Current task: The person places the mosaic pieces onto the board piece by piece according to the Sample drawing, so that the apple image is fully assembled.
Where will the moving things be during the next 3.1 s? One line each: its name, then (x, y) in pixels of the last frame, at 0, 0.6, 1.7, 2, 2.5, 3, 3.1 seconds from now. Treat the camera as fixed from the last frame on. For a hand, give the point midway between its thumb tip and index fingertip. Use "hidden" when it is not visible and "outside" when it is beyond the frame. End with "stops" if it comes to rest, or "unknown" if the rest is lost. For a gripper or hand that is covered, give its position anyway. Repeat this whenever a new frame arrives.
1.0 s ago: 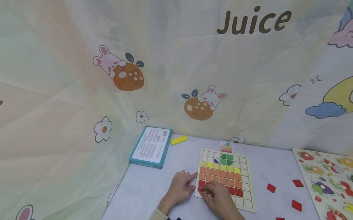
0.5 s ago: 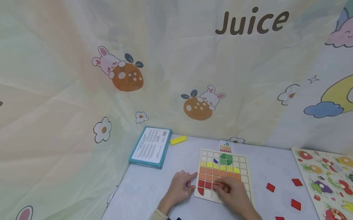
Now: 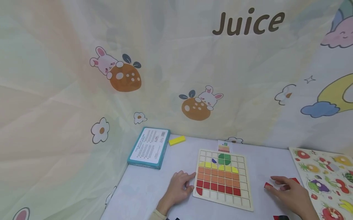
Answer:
red square tile: (268, 186) (268, 187) (210, 192) (207, 193) stops
right hand: (269, 184) (272, 190) (213, 195) (210, 197) stops

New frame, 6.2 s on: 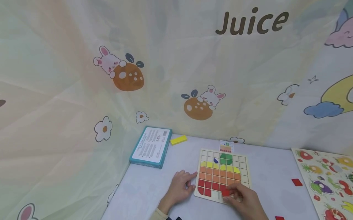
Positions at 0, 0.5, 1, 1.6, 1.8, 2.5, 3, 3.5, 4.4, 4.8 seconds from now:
red square tile: (226, 191) (216, 194) stops
red square tile: (280, 218) (280, 218) (280, 218) (280, 218) (280, 218) (260, 205) (245, 195) (228, 198) (223, 197) (222, 196)
right hand: (226, 195) (215, 198) (216, 198) (248, 198) unknown

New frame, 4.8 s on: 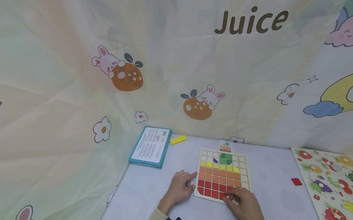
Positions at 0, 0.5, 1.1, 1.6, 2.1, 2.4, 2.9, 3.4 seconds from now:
red square tile: (297, 182) (297, 182) (294, 181) (280, 189) (267, 190) (254, 191) (237, 198) (233, 199)
right hand: (226, 200) (248, 187) (296, 188) (281, 192) (268, 188) (255, 191) (239, 201) (234, 201)

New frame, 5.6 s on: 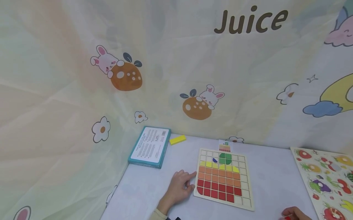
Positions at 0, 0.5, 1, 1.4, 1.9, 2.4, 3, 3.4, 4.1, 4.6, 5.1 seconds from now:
red quarter-circle tile: hidden (264, 203) (248, 200) (242, 202) stops

